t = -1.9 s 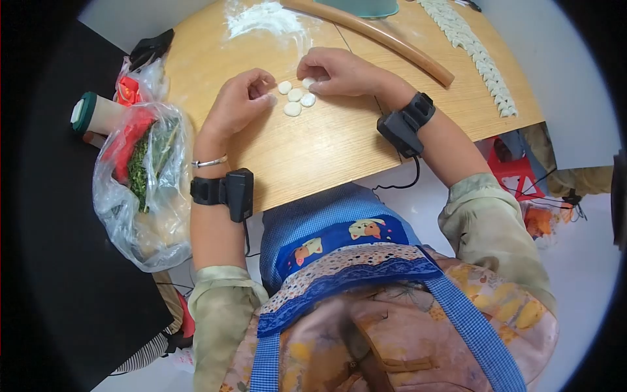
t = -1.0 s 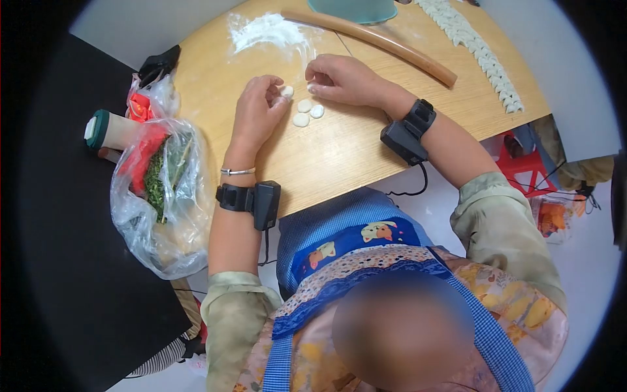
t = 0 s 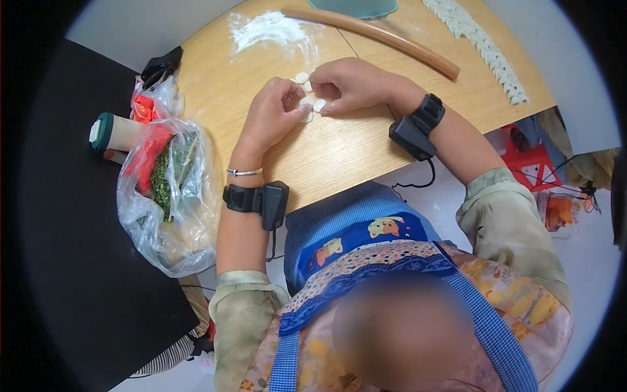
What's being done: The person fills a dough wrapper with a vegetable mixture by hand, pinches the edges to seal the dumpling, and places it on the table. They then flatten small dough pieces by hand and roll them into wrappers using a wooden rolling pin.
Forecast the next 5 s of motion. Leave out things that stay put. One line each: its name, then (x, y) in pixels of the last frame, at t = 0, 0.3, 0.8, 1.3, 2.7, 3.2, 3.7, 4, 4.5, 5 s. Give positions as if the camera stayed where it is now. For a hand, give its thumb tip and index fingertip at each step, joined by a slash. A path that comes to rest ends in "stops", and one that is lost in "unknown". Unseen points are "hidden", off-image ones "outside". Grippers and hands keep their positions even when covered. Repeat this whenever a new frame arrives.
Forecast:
white dough disc: (307, 117) (307, 117) (307, 117) (307, 117) (307, 117) (307, 117) (303, 115) (301, 117) (300, 97) (294, 100)
white dough disc: (307, 102) (303, 98) (305, 93) (302, 94) (308, 91) (304, 87) hidden hidden hidden hidden
white dough disc: (319, 105) (314, 95) stops
left hand: (306, 106)/(300, 96) (302, 103)/(302, 93) (304, 91)/(307, 86) (303, 88)/(306, 88) (305, 90)/(304, 90) (304, 87)/(303, 83) (305, 116)/(298, 110) (306, 118)/(301, 108) (295, 93)/(302, 89) (291, 92)/(296, 90)
right hand: (326, 109)/(327, 94) (322, 99)/(323, 89) (312, 96)/(311, 85) (308, 88)/(305, 83) (309, 91)/(306, 85) (308, 85)/(305, 81) (313, 77)/(315, 76) (319, 63)/(320, 60) (324, 79)/(316, 72) (327, 74)/(316, 59)

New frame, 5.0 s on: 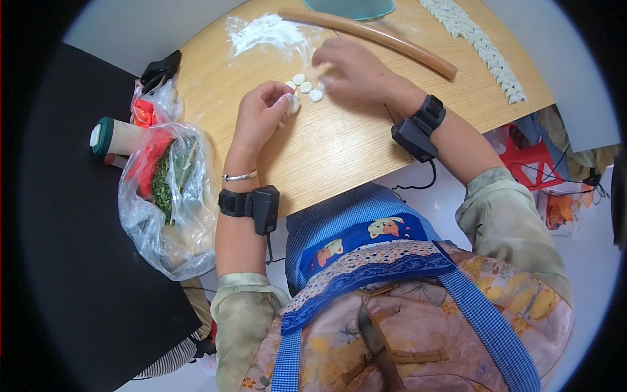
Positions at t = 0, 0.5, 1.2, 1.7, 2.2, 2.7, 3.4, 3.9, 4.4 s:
wooden rolling pin: (375, 34) (371, 32) (393, 139) (357, 139) (351, 141) (339, 126) (354, 143) (345, 127) (360, 144)
white dough disc: (294, 103) (301, 117) (311, 138) (324, 135) (325, 140) stops
left hand: (290, 95)/(296, 93) (289, 100)/(287, 97) (314, 139)/(312, 131) (328, 128)/(325, 127) (324, 126)/(319, 127) (321, 124)/(319, 122) (331, 131)/(328, 134) (324, 118)/(323, 125) (328, 135)/(327, 135)
right hand: (325, 76)/(315, 62) (365, 31)/(361, 26) (427, 124)/(401, 111) (377, 143)/(362, 121) (345, 132)/(356, 124) (320, 95)/(330, 93) (350, 126)/(358, 122) (328, 98)/(335, 98) (355, 131)/(361, 128)

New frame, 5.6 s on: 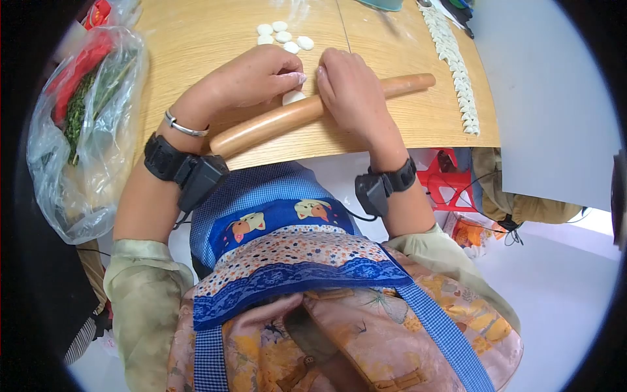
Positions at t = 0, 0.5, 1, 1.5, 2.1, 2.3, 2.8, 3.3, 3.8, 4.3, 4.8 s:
wooden rolling pin: (326, 104) (330, 109) (324, 98) (327, 99) (372, 113) (404, 90) (371, 119) (335, 112) (325, 104) (326, 102) (331, 107)
left hand: (301, 80)/(290, 88) (292, 93)/(295, 90) (301, 89)/(292, 93) (297, 90)/(297, 89) (296, 88)/(294, 87) (297, 83)/(293, 83) (295, 83)/(292, 84) (291, 91)/(291, 90) (297, 81)/(287, 86) (298, 89)/(290, 87) (299, 88)/(297, 88)
right hand: (320, 70)/(327, 71) (322, 84)/(333, 85) (318, 64)/(322, 63) (343, 71)/(349, 69) (379, 83)/(384, 70) (397, 83)/(423, 52) (406, 149)/(397, 118) (352, 116)/(332, 95) (319, 74)/(328, 72) (319, 74)/(329, 71) (328, 87)/(336, 82)

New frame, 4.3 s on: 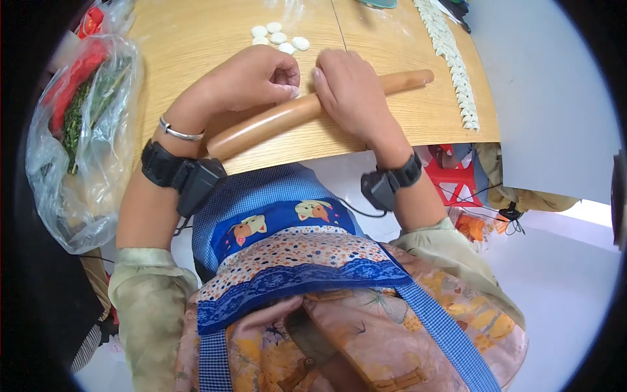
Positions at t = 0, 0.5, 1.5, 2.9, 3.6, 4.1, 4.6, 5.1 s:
wooden rolling pin: (323, 102) (329, 107) (338, 100) (328, 110) (317, 91) (325, 110) (321, 98) (326, 108)
white dough disc: (292, 97) (295, 100) hidden (277, 109) (279, 108) stops
left hand: (294, 90)/(286, 88) (295, 89)/(294, 89) (287, 97)/(285, 95) (281, 99)/(277, 96) (292, 83)/(281, 86) (287, 93)/(281, 92) (287, 89)/(279, 88) (285, 88)/(276, 95)
right hand: (315, 73)/(325, 71) (324, 87)/(333, 82) (314, 79)/(324, 74) (311, 96)/(324, 91) (299, 57)/(307, 60) (313, 89)/(321, 88) (304, 65)/(311, 68) (310, 87)/(319, 86)

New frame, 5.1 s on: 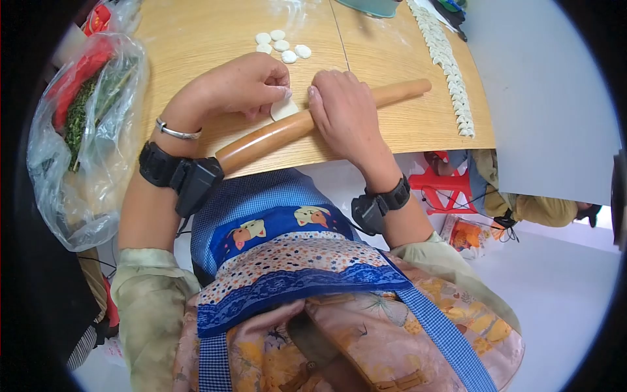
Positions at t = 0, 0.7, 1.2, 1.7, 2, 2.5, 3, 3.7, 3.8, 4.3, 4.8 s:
wooden rolling pin: (326, 115) (325, 123) (312, 104) (326, 120) (321, 105) (322, 114) (317, 102) (320, 111) (318, 104) (321, 118) (316, 101)
left hand: (287, 94)/(279, 101) (280, 104)/(276, 100) (275, 94)/(274, 90) (275, 100)/(278, 98) (275, 97)/(268, 97) (276, 99)/(274, 95) (284, 88)/(275, 89) (278, 93)/(270, 94) (280, 92)/(270, 92) (275, 98)/(274, 95) (278, 92)/(270, 91)
right hand: (311, 94)/(320, 93) (315, 107)/(322, 106) (292, 71)/(299, 75) (310, 106)/(318, 105) (299, 79)/(307, 78) (301, 103)/(312, 100) (296, 72)/(300, 70) (301, 87)/(309, 85) (296, 73)/(303, 73) (306, 103)/(314, 102) (292, 69)/(300, 70)

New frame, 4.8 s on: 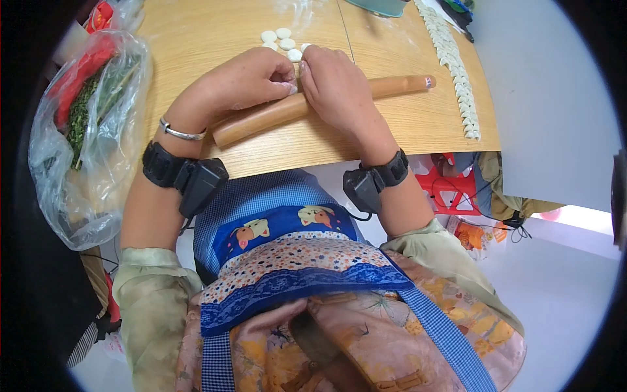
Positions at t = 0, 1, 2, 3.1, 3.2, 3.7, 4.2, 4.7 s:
wooden rolling pin: (327, 100) (332, 101) (335, 108) (335, 114) (336, 117) (333, 102) (338, 117) (333, 100)
white dough disc: hidden hidden (297, 102) (279, 112) (279, 113) (284, 108) (290, 103) (282, 95)
left hand: (288, 89)/(280, 89) (290, 90)/(285, 90) (294, 96)/(286, 94) (281, 100)/(281, 96) (282, 100)/(281, 96) (284, 98)/(280, 96) (287, 97)/(286, 94) (290, 85)/(282, 85)
right hand: (303, 67)/(311, 68) (307, 68)/(315, 71) (311, 84)/(321, 85) (314, 97)/(324, 98) (316, 104)/(326, 102) (308, 74)/(318, 76) (318, 104)/(329, 103) (305, 70)/(316, 71)

